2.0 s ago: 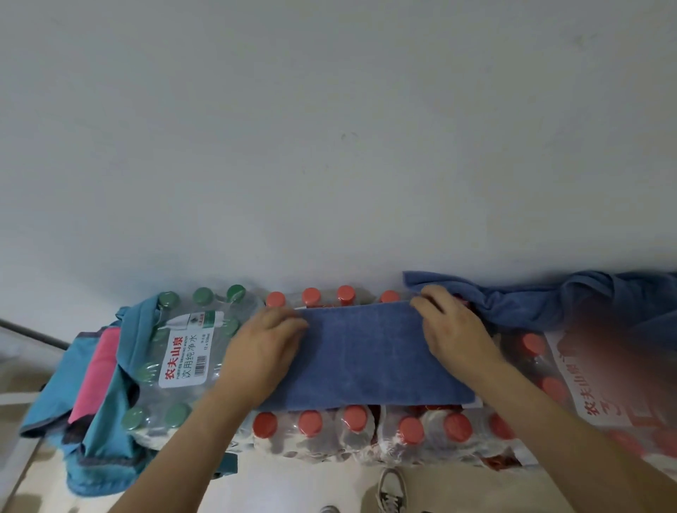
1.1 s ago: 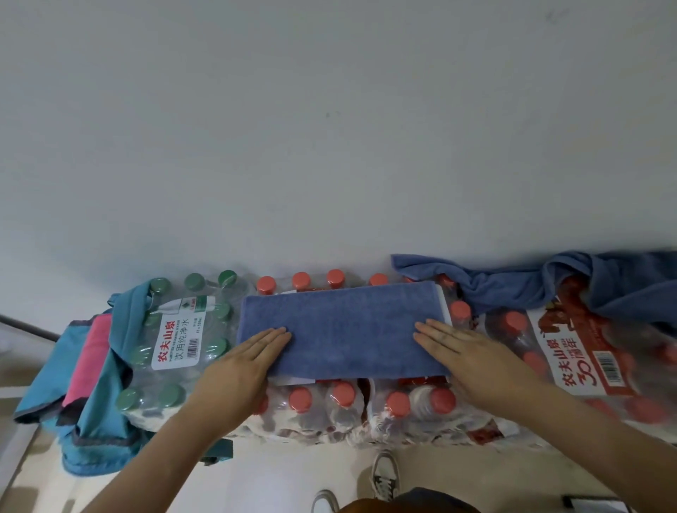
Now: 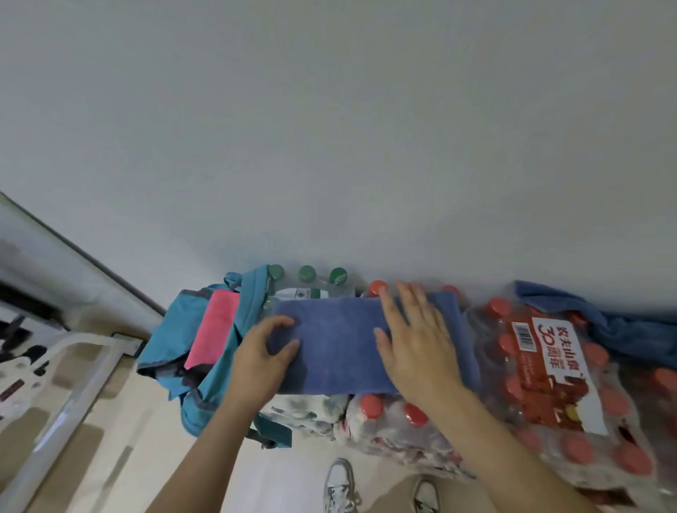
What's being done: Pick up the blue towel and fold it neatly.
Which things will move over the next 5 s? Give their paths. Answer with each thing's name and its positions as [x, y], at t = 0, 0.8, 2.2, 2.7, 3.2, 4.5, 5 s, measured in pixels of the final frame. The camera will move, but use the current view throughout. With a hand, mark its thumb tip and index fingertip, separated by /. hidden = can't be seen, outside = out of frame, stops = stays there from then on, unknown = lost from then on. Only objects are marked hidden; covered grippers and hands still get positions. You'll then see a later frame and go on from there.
blue towel: [360, 345] [366, 332] [392, 347] [396, 355] [403, 350] [407, 289] [406, 353]
left hand: [298, 344]/[294, 323] [317, 350]/[304, 289] [424, 297]/[423, 286] [430, 325]/[433, 314] [431, 394]/[441, 318] [371, 312]/[385, 307] [388, 413]/[393, 378]
right hand: [382, 326]/[389, 293] [282, 318]/[289, 294] [433, 332]/[440, 319] [433, 340]/[449, 321] [432, 342]/[440, 344] [434, 328]/[427, 309] [443, 409]/[420, 395]

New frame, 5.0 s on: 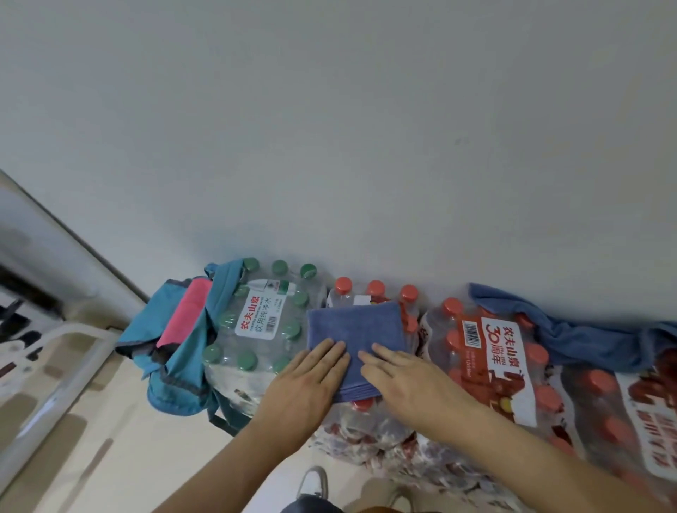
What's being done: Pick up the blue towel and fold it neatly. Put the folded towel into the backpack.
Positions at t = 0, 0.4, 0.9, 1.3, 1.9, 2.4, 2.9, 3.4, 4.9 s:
blue towel: [358, 341] [355, 338] [354, 332] [357, 326] [364, 319] [358, 314] [333, 317] [159, 333] [184, 308]
left hand: [335, 394]/[346, 365] [331, 363]/[331, 363] [325, 308]/[317, 318] [325, 310]/[322, 306] [353, 337]/[354, 313] [333, 333]/[333, 305] [318, 339]/[289, 300] [127, 351]/[89, 316] [187, 314]/[182, 281]
right hand: [384, 393]/[368, 380] [381, 354]/[372, 352] [374, 307]/[375, 309] [370, 300]/[371, 302] [361, 335]/[357, 311] [376, 321]/[368, 307] [360, 288]/[366, 293] [212, 312]/[221, 292] [175, 334]/[191, 305]

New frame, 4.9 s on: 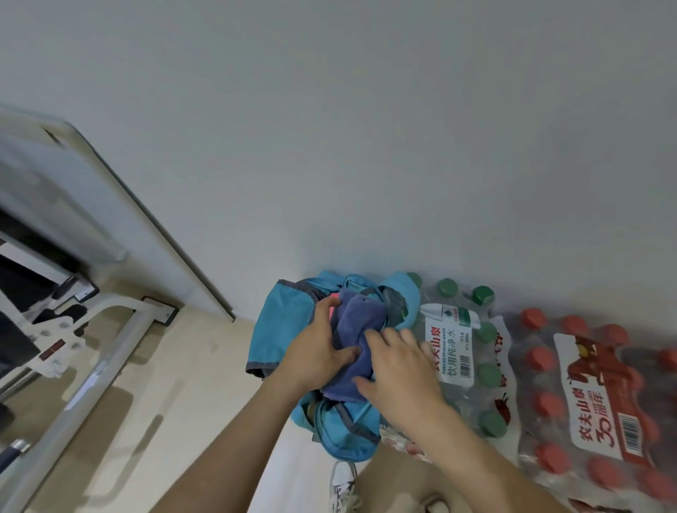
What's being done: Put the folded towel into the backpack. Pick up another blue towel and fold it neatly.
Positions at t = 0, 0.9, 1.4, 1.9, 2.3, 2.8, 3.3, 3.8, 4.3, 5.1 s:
blue towel: [357, 338] [310, 334] [371, 342] [368, 331] [365, 345] [365, 345] hidden hidden hidden hidden
turquoise backpack: [328, 365] [324, 362] [356, 352] [358, 357] [361, 370] outside stops
left hand: [354, 343]/[340, 300] [298, 338]/[302, 298] [361, 325]/[372, 292] [376, 344]/[376, 314] [353, 310]/[366, 304] [627, 350]/[669, 364] outside outside outside outside
right hand: [352, 372]/[361, 333] [328, 323]/[343, 308] [448, 326]/[469, 310] [433, 318]/[454, 287] [455, 329]/[460, 302] [674, 403]/[656, 386] outside outside outside outside

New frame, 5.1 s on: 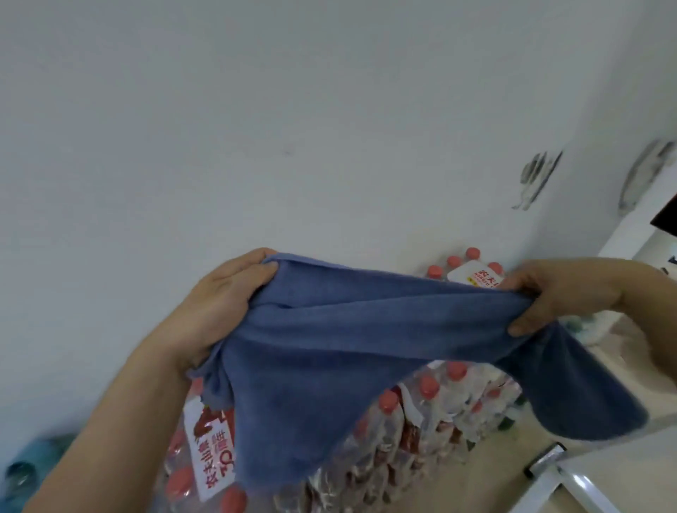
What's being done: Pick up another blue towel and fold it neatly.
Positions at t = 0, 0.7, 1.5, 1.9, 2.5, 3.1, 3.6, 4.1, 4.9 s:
blue towel: [370, 338] [325, 409] [414, 344] [438, 316] [458, 308] [432, 320] [414, 322] [393, 345] [346, 373]
left hand: [277, 263]/[294, 277] [366, 334]/[377, 321] [383, 266]/[399, 257] [428, 257]/[436, 248] [479, 250]/[466, 239] [498, 295]/[487, 266] [379, 322]/[385, 317] [266, 435]/[262, 439] [261, 454]/[254, 432]
right hand: [506, 341]/[496, 331] [422, 326]/[408, 321] [476, 300]/[481, 312] [499, 265]/[500, 275] [516, 301]/[518, 289] [503, 302]/[502, 294] [445, 290]/[437, 283] [263, 357]/[249, 351] [225, 349]/[224, 346]

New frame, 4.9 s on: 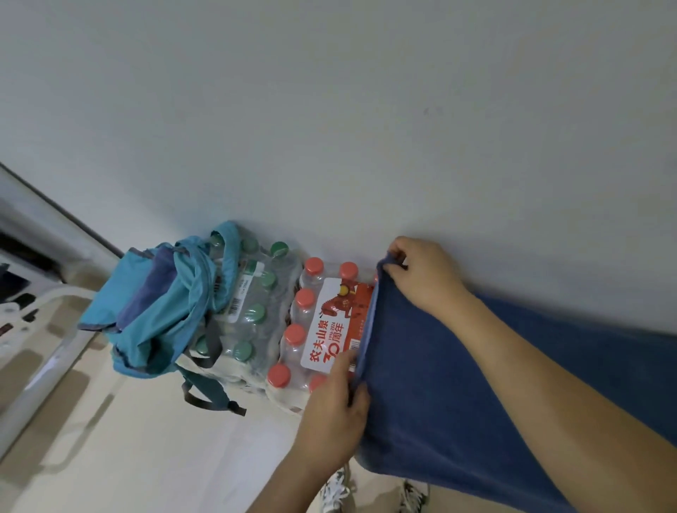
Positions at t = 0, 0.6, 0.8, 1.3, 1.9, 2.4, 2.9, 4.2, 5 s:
blue towel: [497, 397] [472, 390] [517, 411] [643, 464] [664, 490] outside outside outside outside
left hand: [362, 383]/[368, 360] [337, 399]/[337, 379] [411, 442]/[424, 408] [501, 304]/[500, 306] [573, 243]/[595, 241] outside outside outside outside
right hand: [387, 262]/[388, 258] [364, 253]/[367, 271] [385, 260]/[393, 261] [478, 305]/[497, 291] outside outside outside outside outside

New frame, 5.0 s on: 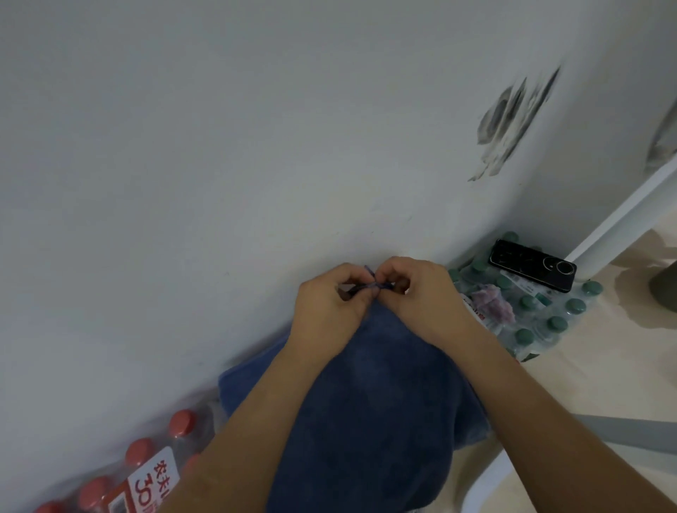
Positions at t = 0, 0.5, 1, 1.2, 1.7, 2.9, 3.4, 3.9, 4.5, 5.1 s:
blue towel: [365, 407] [314, 485] hidden hidden outside outside outside outside outside outside
left hand: [372, 290]/[379, 285] [225, 312]/[214, 319] unknown
right hand: [374, 289]/[374, 288] [314, 387]/[331, 383] outside unknown

